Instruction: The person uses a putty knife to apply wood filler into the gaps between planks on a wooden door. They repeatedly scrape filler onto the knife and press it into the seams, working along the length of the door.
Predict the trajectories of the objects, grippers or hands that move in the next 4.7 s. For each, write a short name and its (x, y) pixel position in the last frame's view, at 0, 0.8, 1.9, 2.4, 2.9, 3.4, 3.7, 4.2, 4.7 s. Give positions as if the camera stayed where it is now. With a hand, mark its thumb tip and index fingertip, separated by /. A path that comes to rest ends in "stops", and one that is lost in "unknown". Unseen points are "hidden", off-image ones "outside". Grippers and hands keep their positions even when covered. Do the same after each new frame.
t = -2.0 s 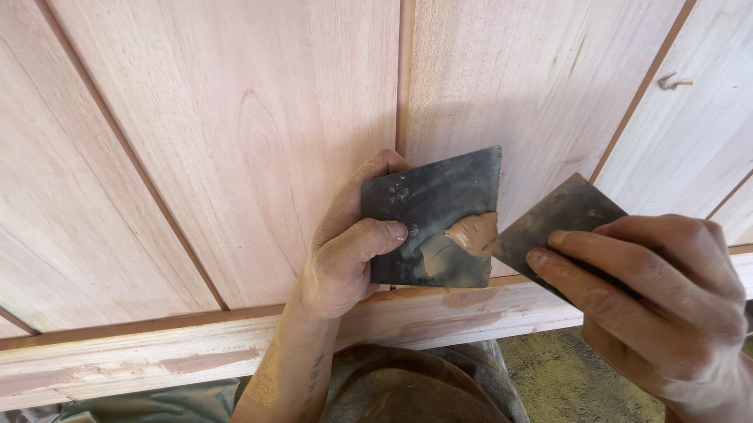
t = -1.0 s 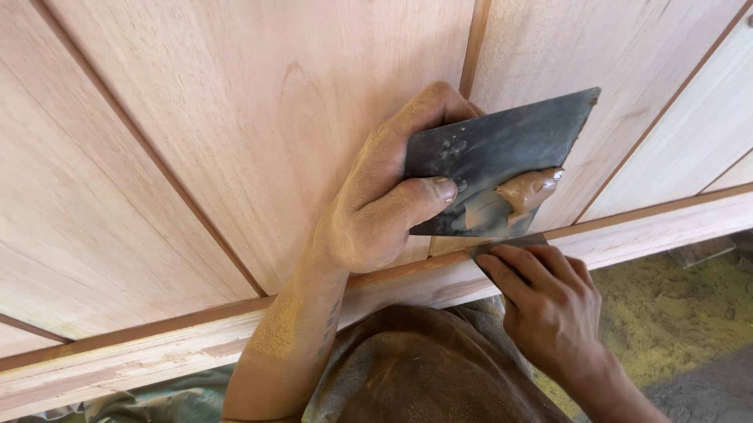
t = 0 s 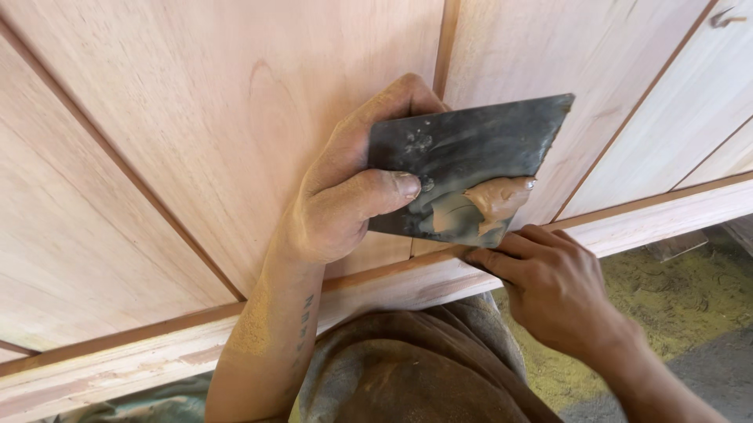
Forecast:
large steel scraper with a blob of filler: (464, 172) (486, 208) (495, 204) (501, 205) (502, 208) (492, 207) (472, 202) (553, 210) (620, 199)
small dark steel putty blade: (476, 257) (562, 223) (586, 218) (539, 257) (469, 277) (489, 270) (449, 278) (627, 232) (593, 276)
left hand: (403, 193)/(445, 140) (443, 233)/(476, 193) (449, 215)/(482, 180) (452, 215)/(495, 176) (450, 217)/(487, 184) (434, 210)/(474, 166) (425, 208)/(462, 160) (538, 224)/(536, 184) (606, 203)/(604, 176)
right hand: (514, 271)/(479, 261) (549, 245)/(530, 239) (596, 231)/(564, 226) (563, 258)/(546, 252) (474, 276)/(452, 253) (491, 271)/(461, 253) (478, 296)/(448, 279) (683, 244)/(645, 202) (616, 275)/(587, 247)

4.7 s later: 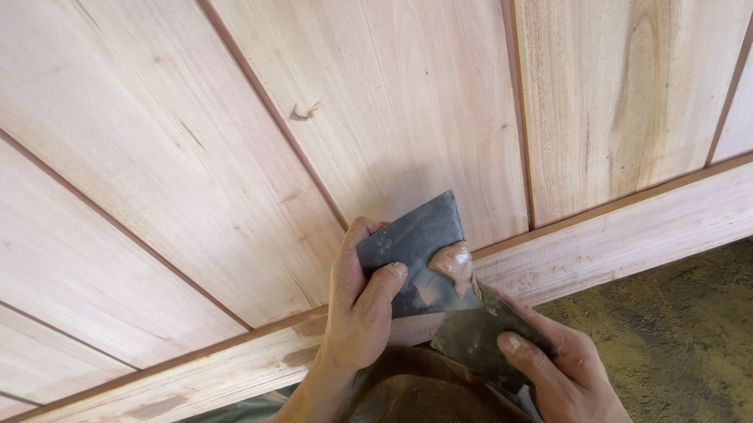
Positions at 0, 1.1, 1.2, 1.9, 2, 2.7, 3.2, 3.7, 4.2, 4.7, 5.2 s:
large steel scraper with a blob of filler: (419, 258) (416, 242) (414, 245) (335, 242) (335, 237) (320, 235) (320, 233) (315, 228) (325, 229) (321, 229) (328, 227)
small dark steel putty blade: (492, 338) (509, 266) (491, 280) (473, 319) (481, 298) hidden hidden (521, 251) (537, 244) (553, 229) (567, 255)
left hand: (396, 266)/(396, 238) (397, 253)/(404, 229) (399, 250)/(407, 235) (310, 245)/(326, 224) (302, 242)/(320, 220) (294, 238)/(320, 208) (288, 234)/(316, 203) (275, 233)/(313, 203) (282, 236)/(313, 211) (280, 239)/(309, 209) (287, 237)/(312, 206)
right hand: (512, 338)/(493, 302) (523, 294)/(495, 271) (521, 307)/(491, 284) (463, 330)/(465, 312) (446, 325)/(454, 311) (447, 306)/(463, 314) (525, 313)/(549, 333) (501, 283)/(512, 280) (504, 255)/(509, 250) (523, 251)/(526, 244) (550, 250)/(552, 240)

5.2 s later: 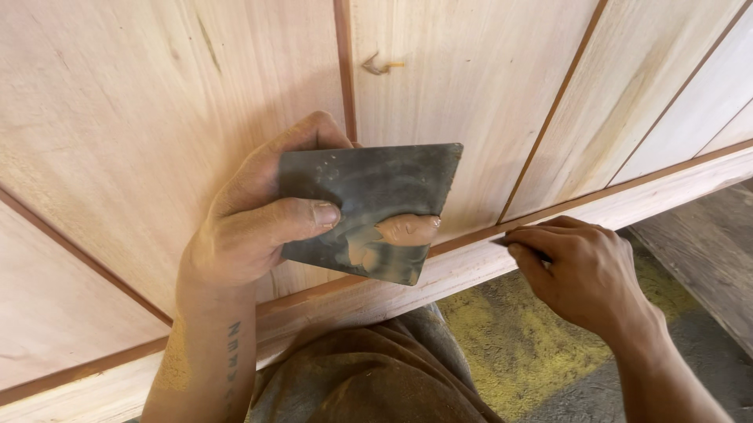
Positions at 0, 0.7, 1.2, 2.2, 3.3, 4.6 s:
large steel scraper with a blob of filler: (367, 209) (376, 214) (385, 224) (663, 213) (632, 107) (633, 98)
small dark steel putty blade: (518, 246) (510, 227) (487, 262) (639, 236) hidden (567, 222)
left hand: (315, 216)/(339, 180) (335, 216)/(362, 178) (353, 225)/(372, 189) (643, 247)/(666, 221) (587, 142)/(608, 121) (607, 121)/(628, 102)
right hand: (507, 241)/(504, 232) (504, 233)/(502, 229) (464, 264)/(470, 264) (632, 263)/(625, 252) (510, 249)/(523, 253) (566, 221)/(564, 220)

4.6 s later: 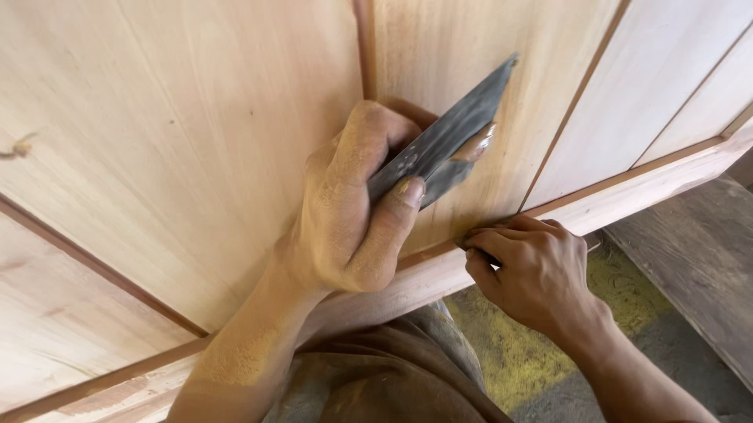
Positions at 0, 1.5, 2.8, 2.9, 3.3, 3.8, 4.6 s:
large steel scraper with a blob of filler: (447, 143) (444, 159) (444, 162) (442, 166) (424, 168) (483, 203) (462, 161)
small dark steel putty blade: (480, 249) (518, 243) (463, 262) (443, 268) (529, 251) (514, 236) (500, 242)
left hand: (421, 172)/(441, 149) (412, 185)/(428, 166) (424, 191)/(434, 172) (425, 184)/(434, 169) (389, 188)/(409, 160) (457, 241)/(464, 224) (436, 189)/(443, 174)
right hand: (478, 250)/(478, 246) (511, 247)/(509, 247) (428, 267)/(438, 260) (417, 273)/(425, 260) (502, 257)/(500, 234) (512, 256)/(512, 236) (496, 249)/(497, 239)

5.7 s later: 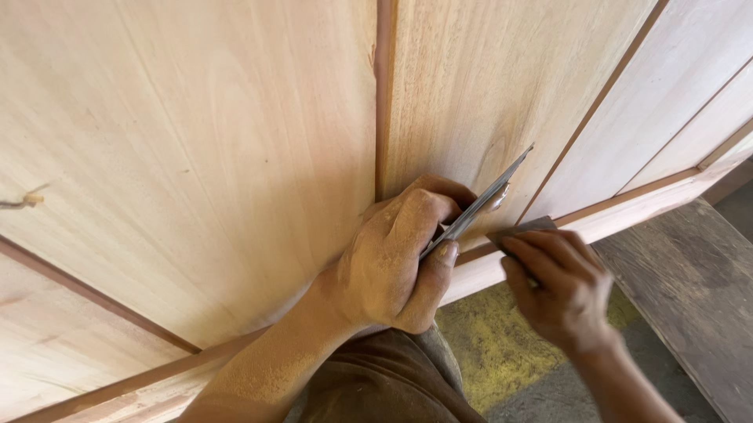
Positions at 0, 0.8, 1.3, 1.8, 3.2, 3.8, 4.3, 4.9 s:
large steel scraper with a blob of filler: (474, 209) (478, 211) (381, 292) (405, 298) (643, 267) (626, 264) (685, 122) (600, 148)
small dark steel putty blade: (524, 239) (512, 280) (514, 325) (455, 363) (619, 305) (601, 285) (559, 231) (527, 261)
left hand: (446, 234)/(452, 223) (441, 235)/(461, 216) (351, 288)/(361, 273) (374, 294)/(380, 284) (640, 298)/(632, 277) (627, 292)/(614, 285) (644, 167)/(626, 149) (573, 187)/(559, 174)
right hand: (504, 247)/(504, 240) (505, 279)/(497, 269) (591, 297)/(519, 267) (498, 340)/(465, 328) (624, 309)/(613, 290) (613, 304)/(603, 285) (541, 258)/(539, 240) (535, 263)/(530, 255)

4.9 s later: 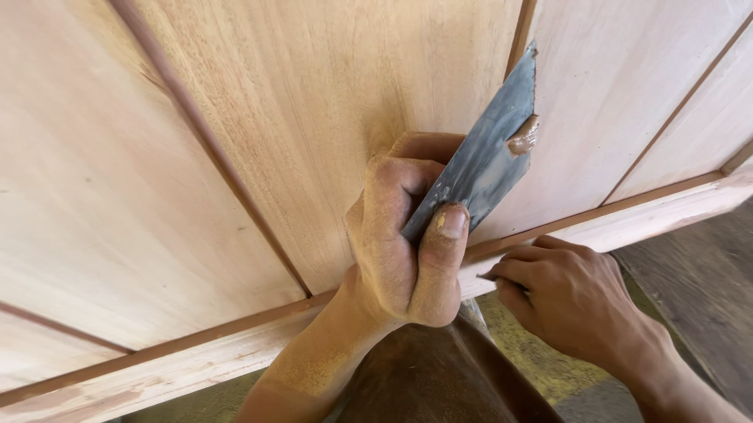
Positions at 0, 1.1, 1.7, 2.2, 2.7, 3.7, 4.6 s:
large steel scraper with a blob of filler: (482, 159) (544, 158) (585, 159) (580, 155) (542, 155) (474, 199) (426, 264)
small dark steel putty blade: (494, 277) (552, 251) (575, 240) (611, 222) (639, 214) (524, 244) (544, 274)
left hand: (448, 203)/(446, 188) (508, 199)/(503, 185) (546, 198)/(538, 181) (550, 189)/(541, 176) (518, 192)/(510, 176) (440, 236)/(440, 213) (409, 273)/(405, 252)
right hand: (501, 280)/(501, 270) (538, 252)/(541, 242) (566, 241)/(563, 237) (589, 225)/(588, 222) (609, 219)/(610, 213) (492, 265)/(496, 256) (612, 243)/(544, 231)

